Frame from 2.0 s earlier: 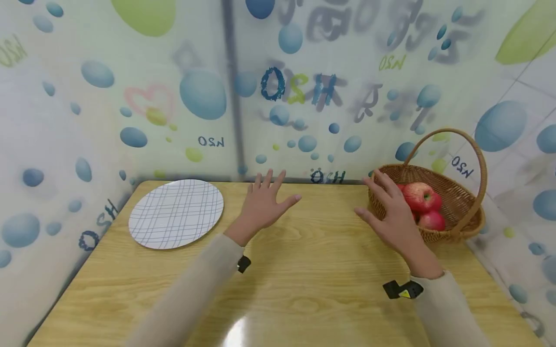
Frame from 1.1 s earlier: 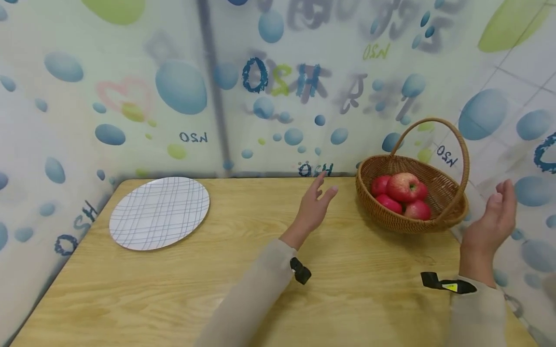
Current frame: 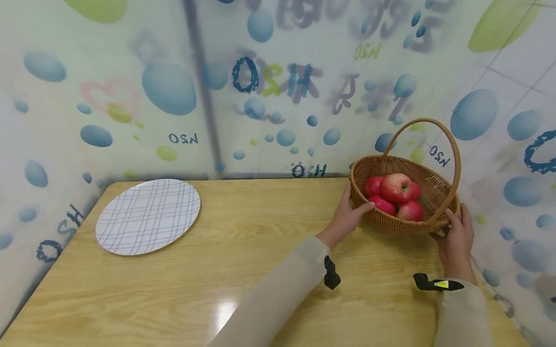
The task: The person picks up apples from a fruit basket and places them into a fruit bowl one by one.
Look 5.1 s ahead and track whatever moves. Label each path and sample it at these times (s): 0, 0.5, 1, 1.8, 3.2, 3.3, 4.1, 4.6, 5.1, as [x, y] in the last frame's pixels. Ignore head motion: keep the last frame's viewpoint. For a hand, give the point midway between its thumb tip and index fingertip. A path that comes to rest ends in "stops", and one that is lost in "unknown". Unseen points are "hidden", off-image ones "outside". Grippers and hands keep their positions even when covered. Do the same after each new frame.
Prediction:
wicker basket with handle: [405, 192] [401, 191] [384, 188] [364, 186] [322, 184] [319, 184] [314, 183] stops
red-yellow apple: [396, 188] [392, 187] [375, 185] [356, 184] [315, 182] [312, 182] [308, 183] stops
red apple: [382, 205] [378, 205] [363, 203] [343, 202] [301, 203] [299, 203] [294, 202] stops
red apple: [410, 212] [405, 211] [390, 207] [370, 206] [329, 206] [326, 206] [321, 206] stops
left hand: [356, 189] [353, 189] [336, 189] [316, 189] [272, 187] [270, 187] [265, 187] [262, 186] [262, 176]
right hand: [454, 205] [445, 204] [430, 198] [409, 195] [365, 197] [363, 197] [363, 191] [360, 184] [355, 183]

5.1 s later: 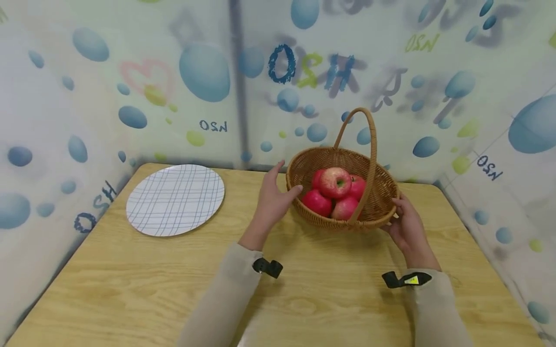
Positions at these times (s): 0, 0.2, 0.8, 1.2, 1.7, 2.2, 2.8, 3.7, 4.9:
red-yellow apple: [335, 182] [335, 182] [338, 182] [340, 184] [341, 186] [338, 185] [332, 177] [292, 168] [221, 170]
left hand: [290, 173] [311, 171] [339, 179] [338, 184] [337, 187] [335, 186] [332, 180] [292, 166] [218, 167]

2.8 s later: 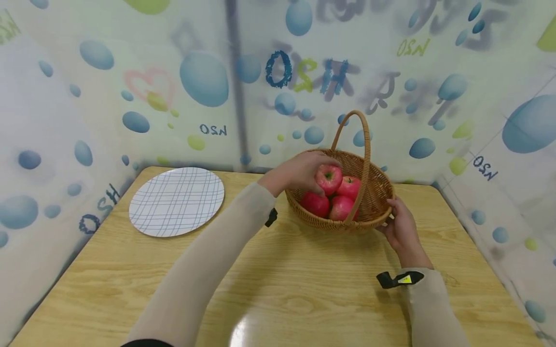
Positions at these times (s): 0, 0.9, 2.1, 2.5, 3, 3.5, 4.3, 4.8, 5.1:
red-yellow apple: [328, 178] [288, 170] [220, 172] [194, 173] [173, 178] [164, 182] [163, 188] stops
left hand: [328, 181] [289, 167] [217, 169] [192, 169] [168, 173] [161, 176] [155, 181] stops

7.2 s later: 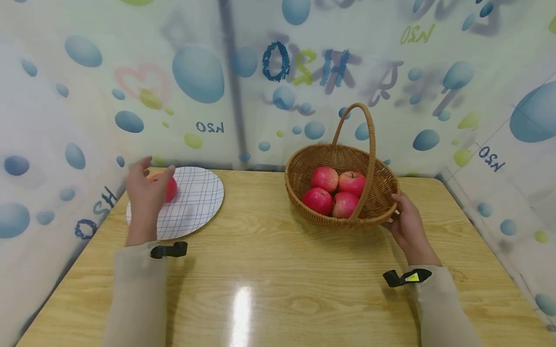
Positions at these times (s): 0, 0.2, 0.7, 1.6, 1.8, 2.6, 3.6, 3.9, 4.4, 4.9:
red apple: [317, 200] [317, 200] [317, 200] [317, 200] [317, 200] [320, 201] [323, 195] [325, 184] [322, 172] [302, 161]
left hand: [155, 160] [183, 152] [253, 139] [319, 178] [321, 181] [320, 201] [322, 194] [324, 183] [320, 172] [299, 159]

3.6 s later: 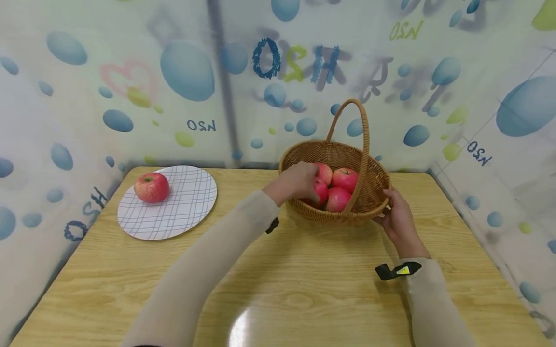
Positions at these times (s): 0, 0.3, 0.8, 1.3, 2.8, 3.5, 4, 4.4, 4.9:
red apple: [315, 192] [317, 181] [314, 169] [294, 159] [191, 162] [187, 176] [190, 179] stops
left hand: [314, 191] [316, 181] [312, 170] [291, 157] [183, 156] [182, 170] [185, 174] [188, 177] [188, 177]

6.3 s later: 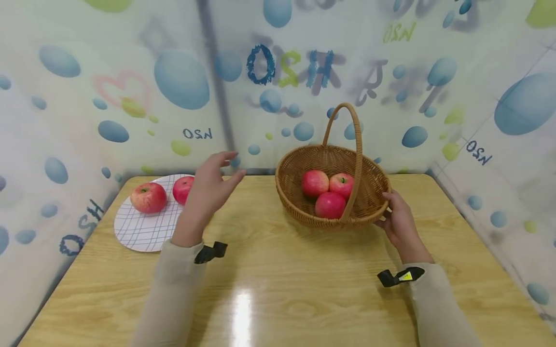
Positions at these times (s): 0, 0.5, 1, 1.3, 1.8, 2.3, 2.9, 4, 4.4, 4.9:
red apple: [330, 205] [330, 205] [330, 205] [330, 205] [331, 204] [333, 205] [335, 204] [336, 186] [321, 179] [303, 177]
left hand: [237, 162] [304, 174] [335, 184] [336, 190] [339, 203] [338, 208] [338, 209] [334, 188] [324, 180] [306, 178]

